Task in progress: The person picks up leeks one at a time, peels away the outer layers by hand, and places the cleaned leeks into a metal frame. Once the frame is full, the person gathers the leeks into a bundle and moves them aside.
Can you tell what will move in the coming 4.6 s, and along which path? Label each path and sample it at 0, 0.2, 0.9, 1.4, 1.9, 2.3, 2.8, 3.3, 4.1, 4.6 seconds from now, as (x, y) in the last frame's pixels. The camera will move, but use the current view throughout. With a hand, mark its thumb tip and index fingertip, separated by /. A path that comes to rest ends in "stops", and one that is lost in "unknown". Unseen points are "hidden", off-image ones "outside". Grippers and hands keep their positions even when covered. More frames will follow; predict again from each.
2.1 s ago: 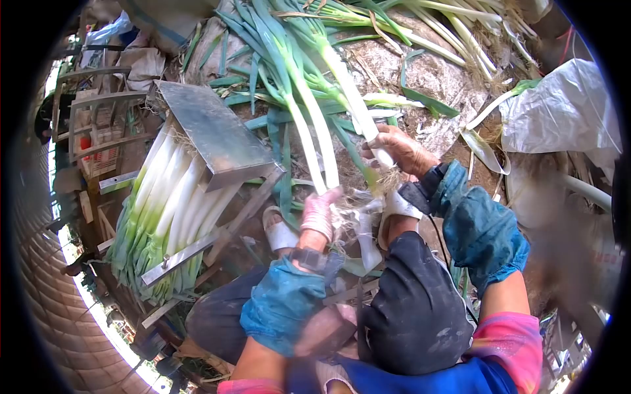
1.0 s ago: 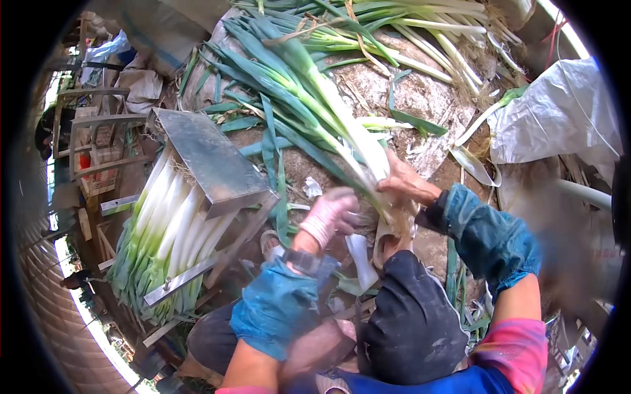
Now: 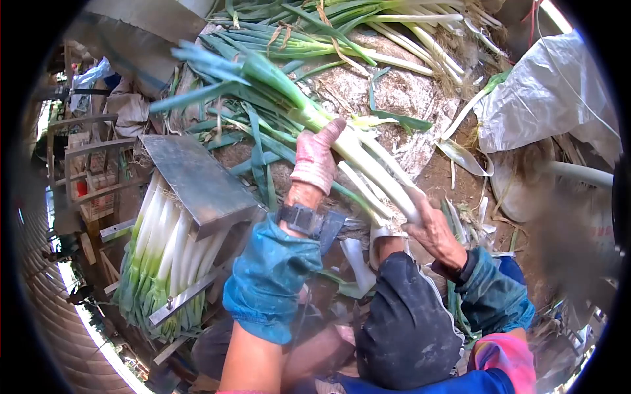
thick leek: (330, 130) (326, 120) (311, 126) (318, 119) (338, 144) (272, 119) (242, 139) (139, 241) (103, 293) (99, 305)
peeled outer leek leaf: hidden hidden (319, 94) (408, 98) (400, 106) (394, 169) hidden hidden hidden hidden
left hand: (338, 119)/(337, 118) (331, 130)/(335, 113) (364, 158)/(366, 141) (326, 121)/(329, 109) (355, 139)/(352, 132) (255, 81)/(256, 92) (191, 117)/(202, 128) (72, 311)/(88, 309) (72, 327)/(79, 320) (83, 335)/(87, 330)
right hand: (412, 225)/(407, 196) (403, 231)/(392, 198) (406, 260)/(383, 230) (404, 233)/(392, 199) (367, 194)/(359, 191) (487, 245)/(486, 244) (340, 209)/(342, 184) (226, 348)/(216, 325) (242, 387)/(235, 366) (132, 341)/(89, 317)

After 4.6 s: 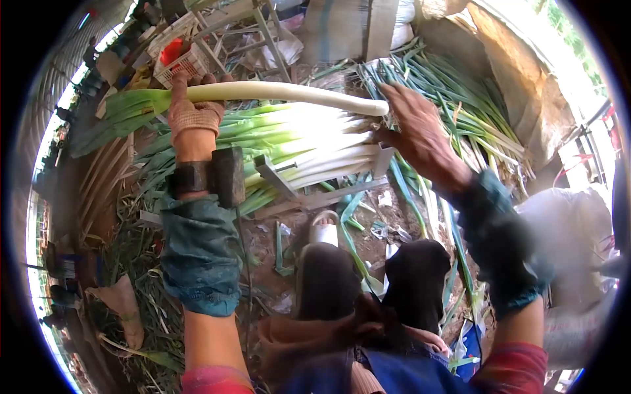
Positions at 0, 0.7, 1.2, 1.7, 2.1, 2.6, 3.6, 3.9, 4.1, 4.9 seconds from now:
thick leek: (232, 92) (256, 108) (268, 104) (268, 104) (268, 104) (268, 104) (268, 104) hidden hidden hidden
slender leek: hidden hidden hidden (420, 155) (437, 154) (457, 144) (260, 169) (247, 181) (251, 180) (259, 174)
left hand: (180, 73)/(190, 79) (254, 110)/(238, 96) (243, 109)/(235, 97) (351, 93)/(351, 88) (443, 196)/(439, 201) (465, 128)/(462, 134) (254, 184)/(250, 158) (250, 176)/(247, 166) (250, 176)/(248, 164) (164, 187)/(159, 190)
right hand: (376, 130)/(386, 84) (317, 105)/(316, 97) (399, 106)/(400, 100) (430, 216)/(437, 206) (446, 201)/(443, 203) (477, 222)/(482, 206) (355, 147)/(352, 147) (356, 151)/(346, 144) (358, 152)/(346, 143) (357, 166)/(345, 146)

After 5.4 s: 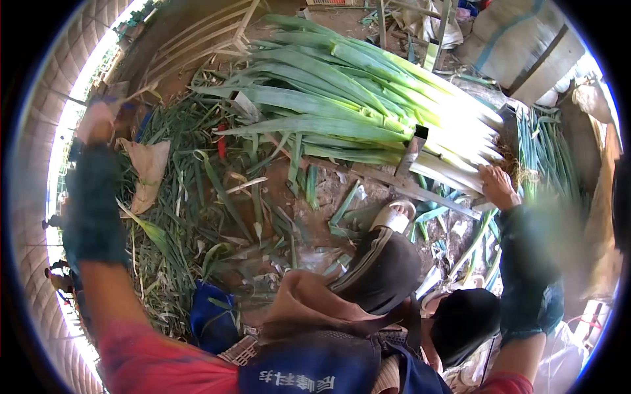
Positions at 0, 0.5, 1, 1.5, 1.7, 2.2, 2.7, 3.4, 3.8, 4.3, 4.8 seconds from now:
slender leek: (385, 134) (390, 129) (401, 128) hidden hidden hidden hidden hidden hidden hidden hidden
slender leek: (491, 223) (491, 223) (491, 223) (491, 223) (491, 223) (486, 220) (515, 245) (588, 170) (418, 115) (403, 108) (405, 99)
leek with green leaves: hidden hidden hidden (514, 238) (512, 238) (507, 229) (527, 224) (599, 203) (438, 115) (414, 100) (412, 87)
left hand: (117, 111)/(106, 111) (327, 81)/(309, 83) (298, 113)/(291, 112) (516, 274)/(515, 273) (500, 260)/(491, 256) (474, 259)/(465, 254) (512, 266)/(504, 260) (614, 219)/(614, 198) (438, 125)/(428, 122) (400, 105)/(402, 93) (402, 98)/(408, 72)
right hand: (487, 182)/(480, 170) (485, 182)/(479, 170) (473, 171)/(469, 166) (493, 276)/(496, 276) (489, 287)/(491, 291) (490, 281)/(491, 282) (516, 282)/(515, 273) (546, 282)/(569, 259) (484, 161)/(485, 141) (484, 157)/(486, 146) (481, 161)/(483, 144)

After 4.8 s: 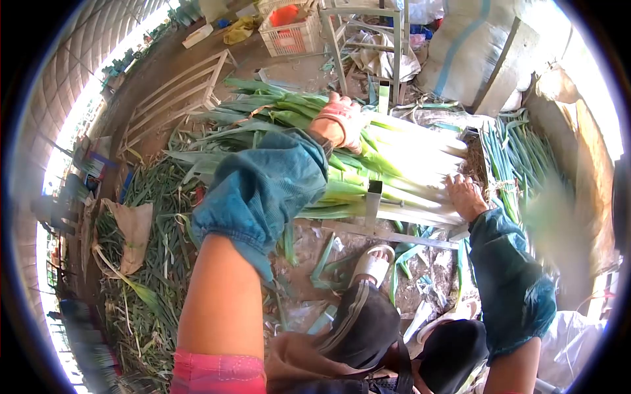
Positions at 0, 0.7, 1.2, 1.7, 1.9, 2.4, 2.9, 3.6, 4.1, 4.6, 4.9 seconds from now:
leek with ragged pale leaves: hidden hidden hidden hidden (367, 160) (188, 88) (97, 290) (138, 290) (143, 301) (147, 296) (145, 313)
left hand: (356, 152)/(360, 123) (353, 138)/(356, 126) (392, 145)/(389, 143) (262, 111)/(247, 83) (386, 173)/(375, 134) (172, 102)/(170, 84) (117, 279)/(102, 265) (114, 298)/(123, 285) (121, 286)/(127, 274) (129, 295)/(134, 282) (139, 298)/(142, 289)
right hand: (449, 192)/(449, 175) (404, 185)/(407, 176) (402, 187)/(407, 175) (403, 187)/(407, 175) (401, 183)/(404, 173) (288, 137)/(259, 95) (102, 353)/(121, 335) (177, 305)/(176, 293) (176, 335)/(182, 321) (194, 323)/(199, 312) (174, 353)/(184, 345)

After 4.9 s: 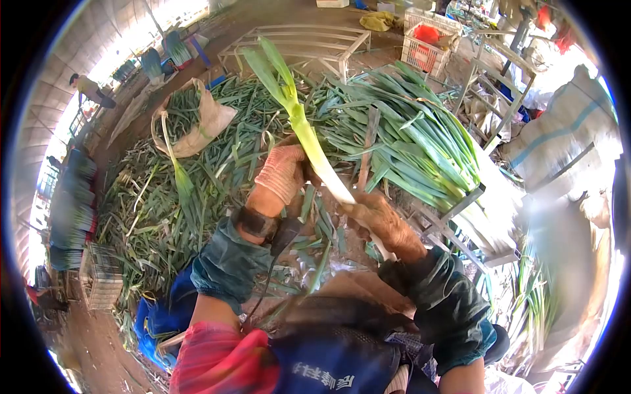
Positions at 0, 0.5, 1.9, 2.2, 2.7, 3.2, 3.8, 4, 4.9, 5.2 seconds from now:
leek with ragged pale leaves: (318, 163) (297, 191) (315, 181) (240, 143) (414, 132) (448, 155) (485, 173) (476, 171) hidden hidden
torn green leek leaf: hidden hidden hidden hidden hidden hidden hidden (470, 167) (564, 293) (439, 372)
left hand: (310, 150)/(317, 145) (325, 210)/(327, 199) (326, 187)/(329, 175) (238, 150)/(235, 134) (390, 140)/(389, 119) (410, 153)/(414, 132) (480, 181)/(485, 173) (477, 183)/(484, 182) (470, 182)/(478, 181) (466, 166)/(475, 163)
right hand: (351, 208)/(344, 210) (321, 233)/(326, 228) (361, 169)/(364, 169) (403, 208)/(400, 208) (460, 178)/(486, 160) (538, 218)/(536, 219) (512, 211)/(517, 204) (483, 164)/(484, 166) (543, 310)/(540, 311) (466, 378)/(472, 376)

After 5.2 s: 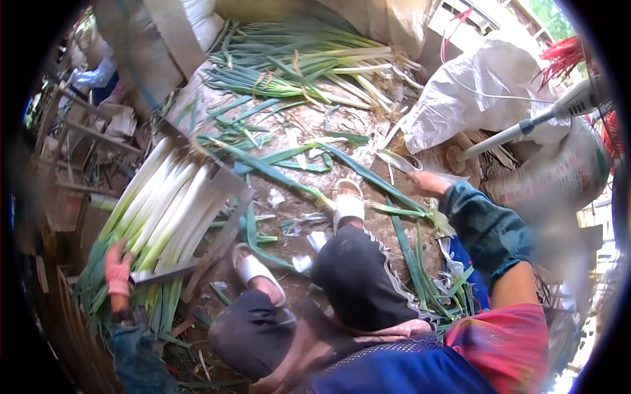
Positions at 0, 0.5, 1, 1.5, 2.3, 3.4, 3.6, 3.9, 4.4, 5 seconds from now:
bunch of unpeeled leeks: (311, 91) (324, 77) (321, 84) (317, 82) (321, 125) (331, 121) stops
bunch of unpeeled leeks: hidden (342, 44) (342, 44) (342, 44) (342, 44) (361, 82) (359, 81) (359, 76) (361, 93) (351, 95)
left hand: (126, 255)/(121, 239) (185, 154)/(185, 137) (255, 131)/(259, 119) (276, 133)/(278, 122) (308, 162)/(310, 150) (289, 160)/(289, 151) (286, 169)/(283, 162) (290, 170)/(287, 163) (298, 178)/(296, 170) (309, 185)/(309, 174)
right hand: (409, 192)/(408, 179) (366, 104)/(373, 93) (366, 102)/(375, 93) (370, 106)/(372, 98) (349, 172)/(351, 165) (411, 95)/(426, 85) (407, 104)/(415, 95) (405, 102)/(406, 102) (402, 154)/(397, 146) (389, 108)/(393, 108)

